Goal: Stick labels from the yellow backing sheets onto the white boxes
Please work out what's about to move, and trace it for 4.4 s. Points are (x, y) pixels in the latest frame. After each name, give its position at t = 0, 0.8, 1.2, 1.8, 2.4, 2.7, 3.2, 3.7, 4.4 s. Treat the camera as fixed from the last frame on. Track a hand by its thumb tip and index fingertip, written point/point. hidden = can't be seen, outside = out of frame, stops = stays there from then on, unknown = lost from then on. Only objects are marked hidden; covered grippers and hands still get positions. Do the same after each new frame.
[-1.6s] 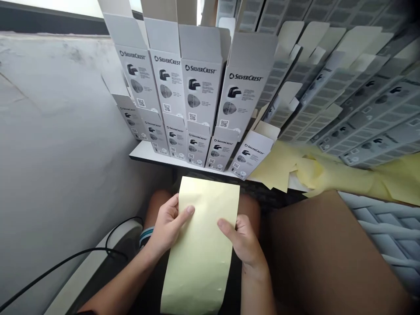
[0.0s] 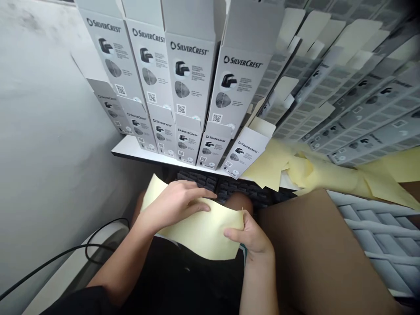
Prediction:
yellow label backing sheet: (197, 226) (216, 241) (232, 222) (232, 206) (231, 209) (247, 217) outside (288, 155) (330, 154)
left hand: (210, 207)/(216, 198) (222, 233)/(232, 221) (223, 227)/(224, 225) (220, 229)/(220, 227) (216, 225)/(216, 230) (206, 208)/(205, 217) (218, 224)/(212, 234) (223, 229)/(216, 235) (236, 190)/(241, 191)
right hand: (225, 233)/(217, 220) (231, 236)/(242, 248) (228, 227)/(248, 236) (225, 228)/(234, 245) (223, 229)/(236, 244) (271, 233)/(275, 247) outside (300, 167)/(310, 161) (255, 190)/(252, 196)

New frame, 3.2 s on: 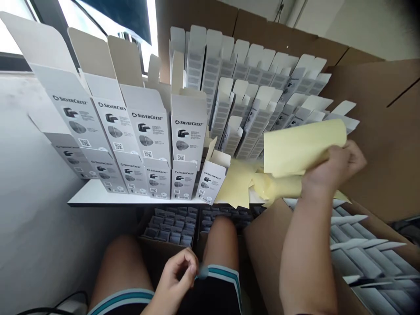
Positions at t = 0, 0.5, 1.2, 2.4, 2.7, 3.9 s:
yellow label backing sheet: (303, 147) (247, 176) (258, 180) stops
white SilverCrest box: (211, 181) (211, 181) (211, 181) (236, 220) (236, 216) (237, 187)
left hand: (197, 262)/(193, 276) (203, 266)/(199, 276) (209, 219)/(214, 219) (224, 244)/(227, 212) (241, 277)/(235, 225) (242, 226)/(236, 194)
right hand: (329, 145)/(335, 163) (259, 184)/(265, 177) (224, 215)/(223, 221) (266, 230)/(264, 241) (256, 225)/(252, 237) (250, 229)/(245, 226)

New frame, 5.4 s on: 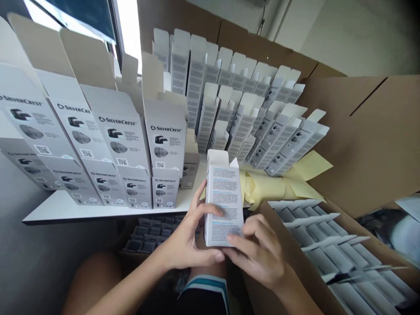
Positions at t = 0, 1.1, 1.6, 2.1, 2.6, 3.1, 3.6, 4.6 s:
yellow label backing sheet: (243, 187) (243, 187) (243, 187) (243, 187) (243, 187) (243, 187) (226, 188) (226, 244)
white SilverCrest box: (224, 203) (227, 112) (226, 118) (226, 121) (223, 119) stops
white SilverCrest box: (189, 168) (189, 168) (189, 168) (189, 168) (191, 167) (199, 178) stops
left hand: (227, 254)/(222, 217) (214, 203)/(214, 188) (215, 205)/(214, 189) (216, 204)/(215, 190) (215, 203)/(215, 190) (209, 200)/(189, 184) (202, 194)/(191, 176) (217, 250)/(221, 249)
right hand: (232, 243)/(229, 235) (220, 120)/(240, 111) (218, 123)/(237, 116) (217, 126)/(239, 117) (193, 164)/(199, 168) (200, 175)/(210, 185) (236, 218)/(224, 200) (251, 251)/(256, 234)

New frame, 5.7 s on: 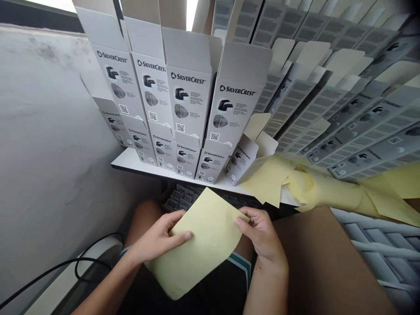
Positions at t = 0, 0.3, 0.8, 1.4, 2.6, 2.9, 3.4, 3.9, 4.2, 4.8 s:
yellow label backing sheet: (197, 242) (208, 239) (200, 236) (209, 231) (247, 210) (296, 191) (277, 174) (341, 186) stops
left hand: (193, 232)/(197, 225) (197, 226)/(202, 212) (201, 218)/(204, 207) (203, 233)/(204, 229) (190, 216)/(191, 225) (200, 226)/(198, 236) (202, 242)/(202, 253) (238, 207)/(240, 212) (236, 203)/(240, 202) (247, 185)/(233, 156)
right hand: (233, 217)/(234, 225) (228, 224)/(226, 212) (211, 237)/(203, 217) (208, 231)/(204, 224) (275, 219)/(278, 206) (312, 173)/(303, 166) (279, 137)/(284, 127) (247, 214)/(245, 214) (264, 200)/(261, 205) (260, 177)/(259, 181)

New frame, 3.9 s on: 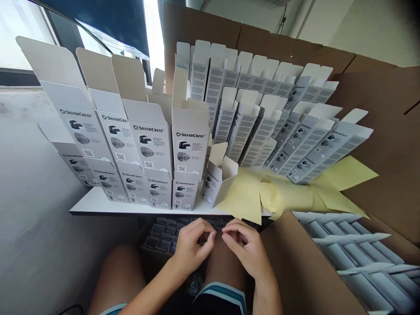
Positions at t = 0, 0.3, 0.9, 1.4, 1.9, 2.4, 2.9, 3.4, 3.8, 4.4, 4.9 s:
white SilverCrest box: (219, 181) (219, 181) (221, 181) (254, 211) (230, 200) (237, 198) (231, 197) (227, 198) (229, 201) (240, 207) (250, 190)
left hand: (214, 233)/(216, 238) (211, 229)/(215, 227) (222, 206)/(205, 181) (251, 271)/(268, 240) (230, 252)/(238, 229) (241, 249)/(249, 222) (234, 243)/(242, 217) (229, 241)/(239, 219) (228, 239)/(241, 219) (229, 242)/(247, 236) (228, 222)/(240, 228)
right hand: (221, 238)/(221, 238) (234, 221)/(233, 226) (230, 197)/(231, 201) (273, 246)/(271, 254) (271, 264)/(268, 268) (259, 261)/(255, 259) (239, 262)/(236, 257) (238, 262)/(232, 252) (242, 241)/(239, 245) (244, 247)/(238, 249) (243, 206)/(257, 186)

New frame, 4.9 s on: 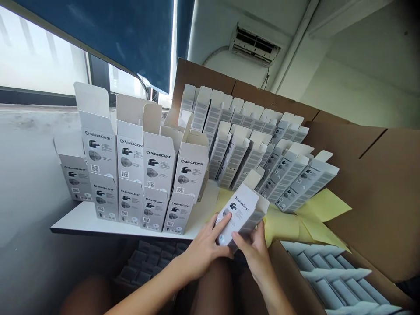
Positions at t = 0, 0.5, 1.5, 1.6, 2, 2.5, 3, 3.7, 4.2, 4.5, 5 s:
yellow label backing sheet: (224, 203) (224, 203) (224, 203) (224, 203) (224, 203) (224, 203) (224, 203) (243, 219) (244, 269) (238, 260) (177, 304)
white SilverCrest box: (241, 214) (227, 178) (218, 166) (220, 163) (220, 163) (220, 163) (220, 163) (220, 163) (220, 163) (220, 163) hidden
white SilverCrest box: hidden hidden (204, 183) (204, 183) (207, 185) (215, 208) (209, 200) stops
left hand: (219, 248)/(231, 255) (207, 238)/(213, 229) (211, 240)/(213, 233) (212, 239)/(213, 233) (211, 240)/(213, 232) (217, 228)/(202, 201) (210, 220)/(196, 199) (211, 231)/(205, 215) (236, 238)/(238, 242) (224, 268)/(228, 272) (160, 284)/(167, 265)
right hand: (234, 230)/(247, 211) (218, 185)/(233, 179) (216, 171)/(220, 167) (211, 171)/(212, 167) (212, 177)/(218, 181) (221, 207)/(223, 214) (241, 248)/(234, 238) (270, 238)/(263, 235) outside/(250, 296) (266, 249)/(265, 232) (196, 277)/(194, 287)

